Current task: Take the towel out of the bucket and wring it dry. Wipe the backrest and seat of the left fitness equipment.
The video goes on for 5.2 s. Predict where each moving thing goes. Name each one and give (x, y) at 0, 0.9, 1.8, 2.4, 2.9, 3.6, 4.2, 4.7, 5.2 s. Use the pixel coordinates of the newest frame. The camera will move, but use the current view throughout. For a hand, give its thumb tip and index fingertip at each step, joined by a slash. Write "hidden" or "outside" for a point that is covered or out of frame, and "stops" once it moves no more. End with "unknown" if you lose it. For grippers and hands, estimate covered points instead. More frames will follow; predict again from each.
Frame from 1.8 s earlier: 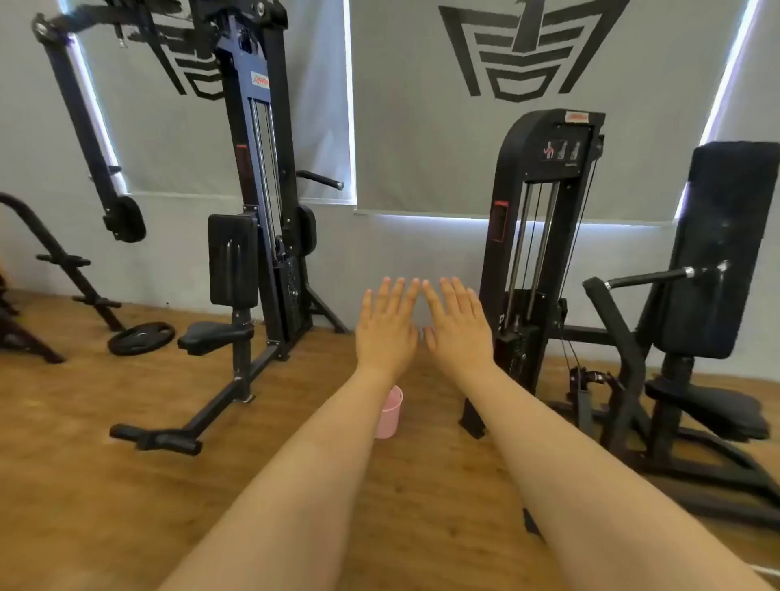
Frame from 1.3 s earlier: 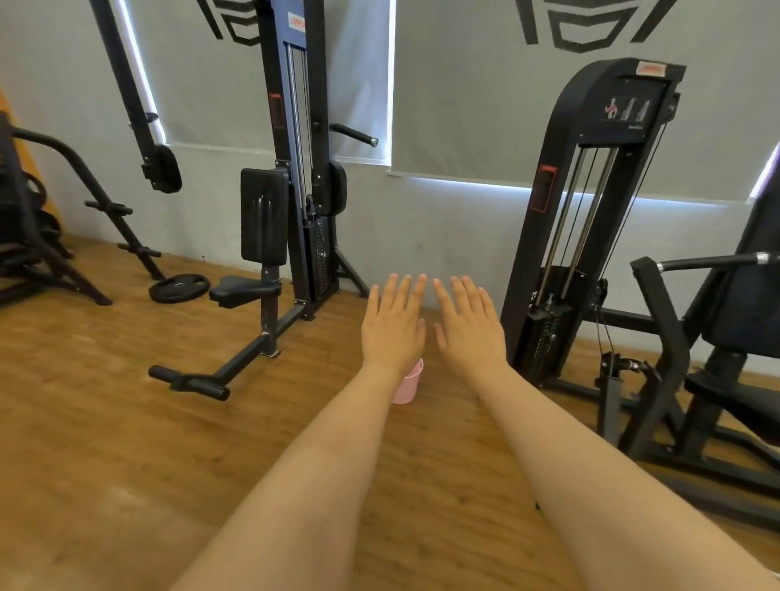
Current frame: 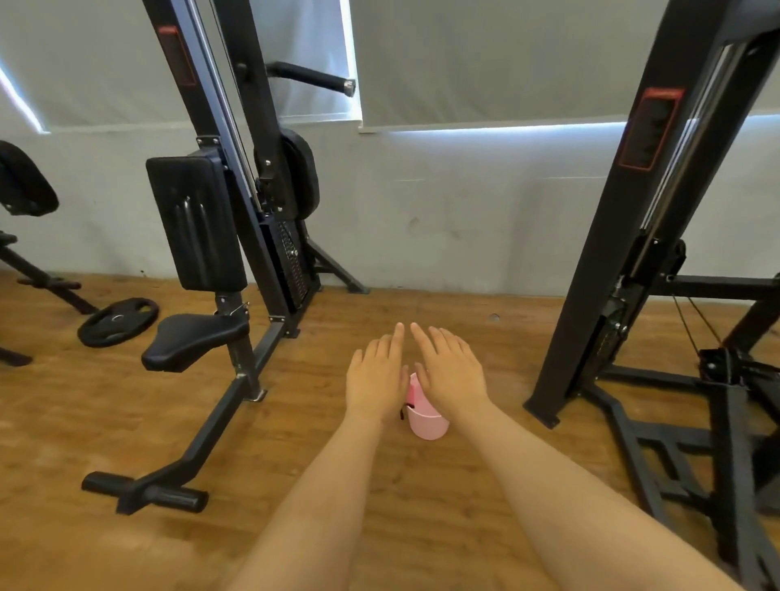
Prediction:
pink towel with black trim: (408, 396) (408, 396) (406, 394) (401, 388) (406, 345) (355, 295) (188, 286) (84, 316) (39, 286)
left hand: (408, 358)/(396, 315) (392, 302)/(388, 284) (402, 386)/(394, 383) (402, 384)/(396, 387) (405, 338)/(400, 339) (344, 276)/(342, 277) (169, 265)/(170, 268) (55, 302)/(62, 306) (14, 273)/(9, 282)
right hand: (416, 356)/(416, 316) (404, 305)/(407, 286) (406, 392)/(413, 378) (405, 385)/(412, 372) (415, 342)/(419, 326) (363, 277)/(363, 283) (199, 264)/(202, 273) (102, 288)/(103, 304) (60, 262)/(53, 273)

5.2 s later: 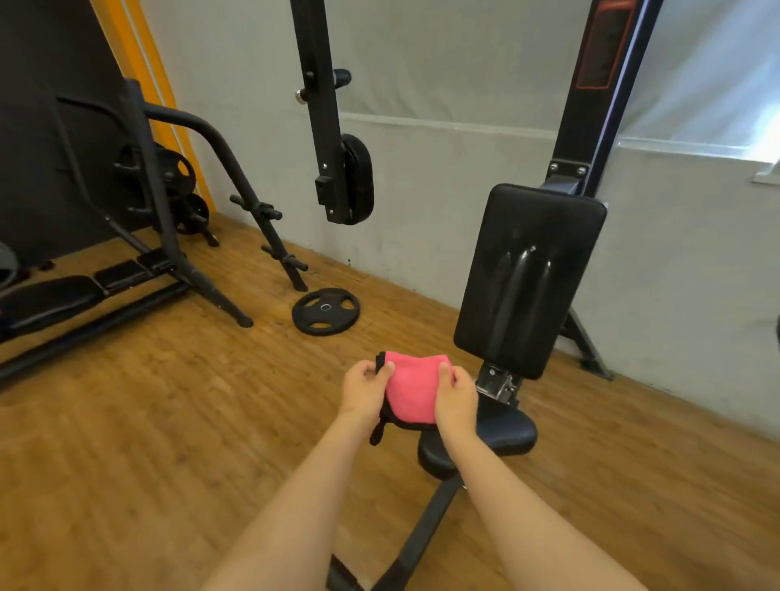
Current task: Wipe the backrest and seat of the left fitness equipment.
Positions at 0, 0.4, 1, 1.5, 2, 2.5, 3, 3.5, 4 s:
pink towel with black trim: (413, 390) (391, 330) (340, 281) (382, 261) (489, 198) (532, 156) (517, 179) (506, 179) (507, 178)
left hand: (390, 362)/(386, 378) (377, 307)/(369, 316) (339, 257)/(339, 266) (380, 247)/(372, 249) (486, 186)/(484, 192) (516, 140)/(526, 144) (504, 199)/(504, 184) stops
right hand: (446, 360)/(433, 374) (418, 313)/(410, 325) (361, 271)/(354, 281) (404, 252)/(395, 260) (496, 190)/(502, 191) (528, 154)/(534, 149) (512, 177)/(515, 170) (496, 179)/(498, 176) (498, 176)/(501, 174)

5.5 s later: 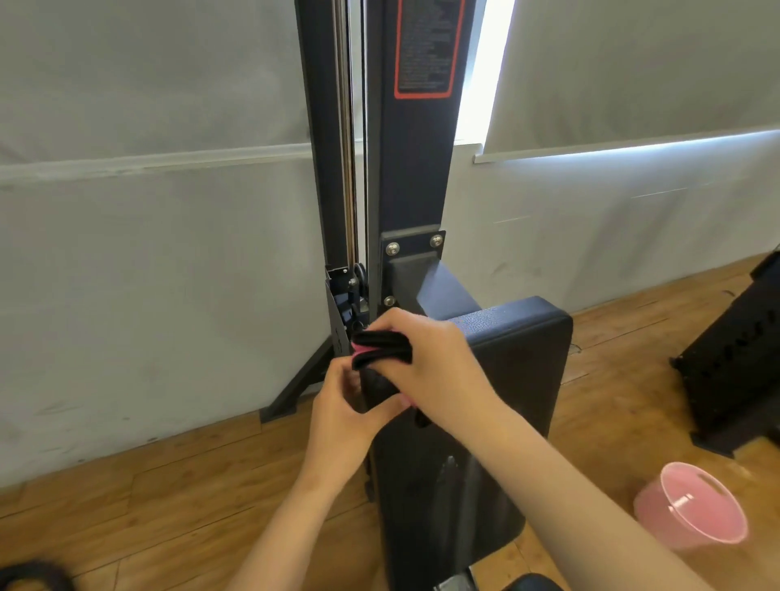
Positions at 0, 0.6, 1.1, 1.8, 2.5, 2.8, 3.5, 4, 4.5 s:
pink towel with black trim: (388, 351) (421, 322) (489, 296) (519, 300) (569, 310) (571, 316) (573, 314) (570, 315) (539, 309)
left hand: (412, 397)/(378, 359) (414, 400)/(377, 361) (420, 373)/(388, 346) (400, 336)/(407, 336) stops
right hand: (363, 357)/(364, 337) (401, 324)/(404, 312) (470, 300)/(476, 291) (500, 304)/(505, 294) (553, 286)/(563, 282) (562, 284)/(572, 266) (544, 293)/(539, 291) (542, 291)/(537, 294) (521, 280)/(515, 268)

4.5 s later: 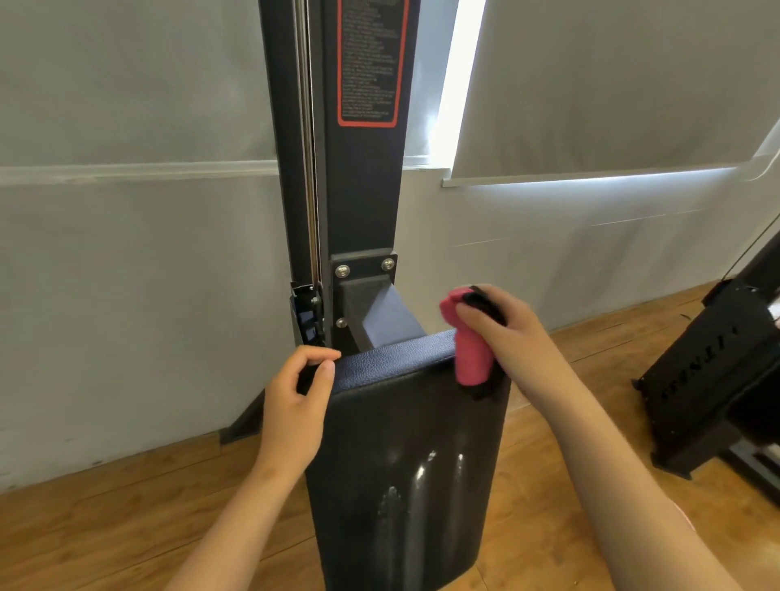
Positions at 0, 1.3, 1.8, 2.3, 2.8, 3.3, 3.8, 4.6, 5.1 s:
pink towel with black trim: (472, 338) (275, 417) (290, 365) (285, 429) (284, 398) (294, 445) (301, 454) (294, 493) (293, 464)
left hand: (332, 360)/(342, 356) (263, 380)/(268, 374) (288, 349)/(289, 358) (279, 413)/(289, 408) (277, 381)/(284, 389) (284, 425)/(292, 429) (293, 438)/(292, 435) (284, 476)/(299, 475) (281, 448)/(292, 453)
right hand: (456, 308)/(449, 297) (318, 359)/(314, 366) (320, 357)/(317, 372) (319, 358)/(312, 361) (319, 359)/(314, 367) (322, 358)/(316, 363) (324, 358)/(313, 362) (299, 377)/(294, 370) (300, 377)/(293, 368)

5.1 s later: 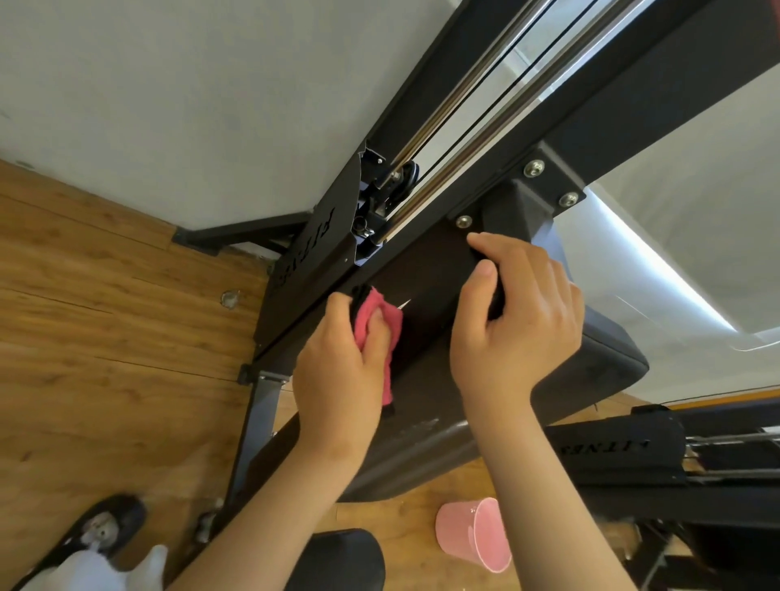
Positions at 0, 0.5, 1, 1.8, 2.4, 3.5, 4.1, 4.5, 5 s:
pink towel with black trim: (378, 335) (315, 391) (361, 358) (339, 370) (288, 421) (260, 448) (242, 468) (222, 481) (250, 486)
left hand: (382, 311)/(376, 322) (316, 372)/(302, 372) (363, 333)/(364, 339) (332, 343)/(335, 354) (289, 403)/(283, 398) (258, 431)/(262, 449) (252, 451)/(245, 465) (232, 464)/(223, 472) (254, 459)/(249, 471)
right hand: (500, 254)/(472, 236) (501, 252)/(472, 235) (393, 344)/(407, 304) (407, 326)/(407, 297) (403, 326)/(403, 300) (408, 322)/(407, 302) stops

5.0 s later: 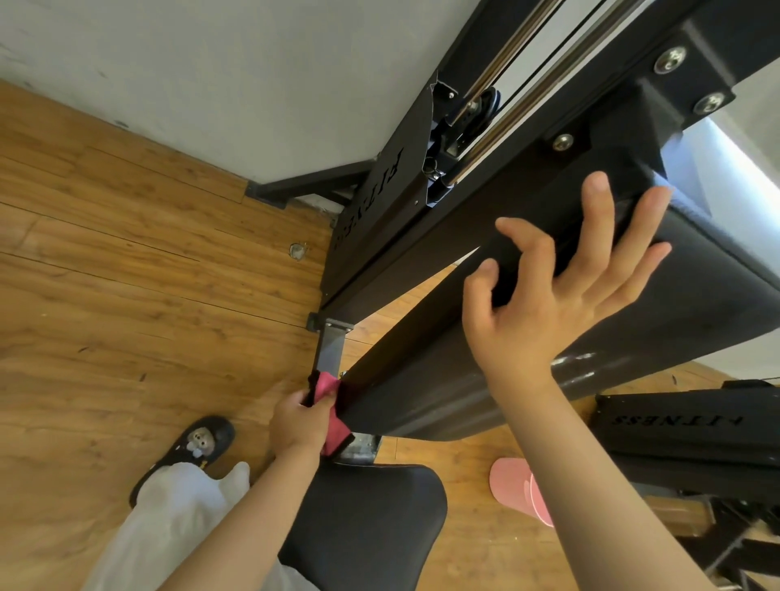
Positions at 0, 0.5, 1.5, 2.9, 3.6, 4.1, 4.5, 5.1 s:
pink towel with black trim: (329, 412) (366, 389) (462, 322) outside outside outside outside outside
left hand: (332, 389)/(329, 399) (368, 364)/(364, 365) (488, 299)/(471, 265) outside outside outside outside outside
right hand: (507, 244)/(508, 225) (502, 244)/(504, 221) (552, 337)/(536, 289) outside outside outside outside outside

